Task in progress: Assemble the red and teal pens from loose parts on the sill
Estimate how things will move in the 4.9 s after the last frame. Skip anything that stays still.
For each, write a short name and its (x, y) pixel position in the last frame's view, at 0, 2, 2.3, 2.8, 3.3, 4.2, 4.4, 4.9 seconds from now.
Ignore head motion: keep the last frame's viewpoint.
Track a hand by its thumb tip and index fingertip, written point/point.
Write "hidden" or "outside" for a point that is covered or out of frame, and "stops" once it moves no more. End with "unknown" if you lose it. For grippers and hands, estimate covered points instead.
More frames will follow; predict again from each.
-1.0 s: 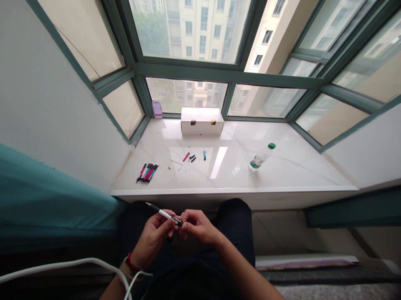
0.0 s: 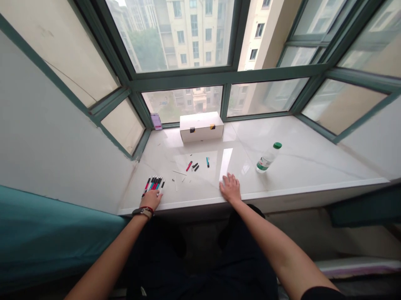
red pen barrel: (189, 166) (189, 166) (189, 166) (189, 166) (188, 166) (188, 166) (187, 165) (178, 175)
left hand: (161, 194)/(160, 196) (168, 220)/(173, 233) (184, 200)/(184, 210) (199, 177)/(201, 175) (195, 167)/(193, 167) (188, 169)/(186, 169) (189, 167)/(185, 168) (182, 178)/(179, 180)

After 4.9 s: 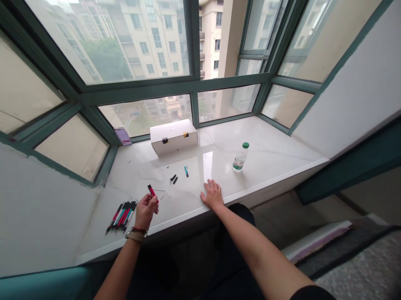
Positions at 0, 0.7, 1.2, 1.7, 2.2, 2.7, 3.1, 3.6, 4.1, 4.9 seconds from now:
red pen barrel: (152, 193) (136, 211) (137, 211) (136, 213) (137, 211) (137, 216) (150, 210) (155, 215) (147, 216) (131, 216)
white pen refill: hidden hidden hidden hidden hidden (161, 201) (162, 204) (162, 206) (156, 207) (147, 208)
left hand: (157, 196)/(155, 200) (143, 212)/(143, 214) (143, 213)/(142, 211) (144, 214)/(143, 213) (142, 214)/(142, 210) (140, 216)/(140, 212) (156, 207)/(156, 202) (160, 212)/(161, 208) (149, 212)/(150, 209) (140, 213)/(141, 214)
right hand: (202, 192)/(204, 183) (200, 195)/(202, 186) (163, 199)/(161, 197) (161, 195)/(159, 197) (159, 195)/(157, 195) (159, 202)/(162, 197) (159, 204)/(160, 199) (159, 204)/(157, 204) (167, 208)/(162, 199) (178, 205)/(175, 206)

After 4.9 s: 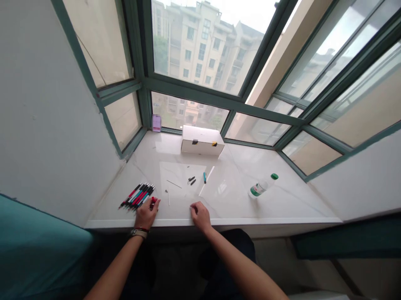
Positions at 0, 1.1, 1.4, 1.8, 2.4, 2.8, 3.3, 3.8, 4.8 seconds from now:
thin pen refill: (174, 184) (174, 184) (174, 184) (174, 184) (174, 184) (174, 184) (174, 184) (172, 183) (154, 193)
right hand: (194, 208)/(190, 207) (187, 195)/(186, 195) (188, 197)/(188, 197) (192, 201)/(191, 203) (185, 198)/(184, 197) (184, 188)/(184, 191) (177, 187)/(177, 184) (174, 187)/(173, 186) (153, 192)/(153, 192)

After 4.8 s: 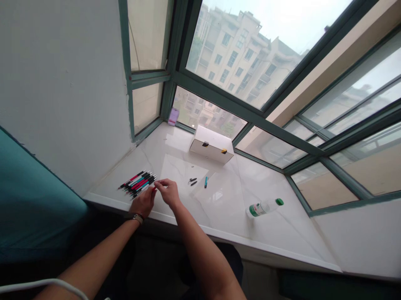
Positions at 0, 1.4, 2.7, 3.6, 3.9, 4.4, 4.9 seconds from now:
right hand: (155, 183)/(154, 183) (206, 161)/(208, 159) (208, 162)/(208, 162) (189, 189)/(189, 189) (189, 182)/(190, 182) (184, 178)/(184, 179) (162, 174)/(163, 177)

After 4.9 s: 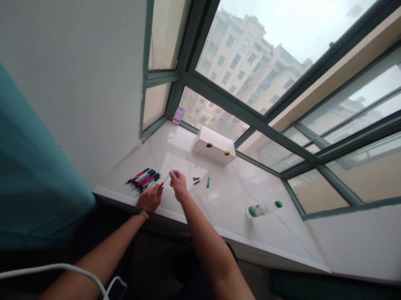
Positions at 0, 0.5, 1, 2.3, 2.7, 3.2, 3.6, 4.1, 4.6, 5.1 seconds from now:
black pen grip section: (196, 182) (196, 182) (196, 182) (196, 182) (196, 182) (196, 182) (197, 182) (188, 174) (173, 170) (166, 178)
right hand: (170, 171)/(170, 174) (172, 173)/(172, 175) (172, 173)/(172, 176) (170, 175)/(170, 178) (181, 182)/(180, 183) (201, 183)/(199, 179) (201, 186)/(198, 182) (188, 176)/(188, 176) (173, 172)/(173, 171) (166, 180)/(166, 179)

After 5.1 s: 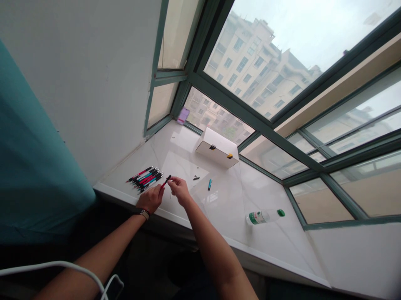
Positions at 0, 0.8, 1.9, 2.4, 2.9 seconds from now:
black pen grip section: (167, 179) (166, 179) (173, 189) (198, 284) outside
left hand: (164, 189)/(162, 191) (164, 189)/(162, 190) (166, 197)/(166, 197) unknown
right hand: (168, 181)/(167, 180) (165, 182)/(165, 177) (169, 189)/(170, 192) (184, 280)/(172, 252) outside

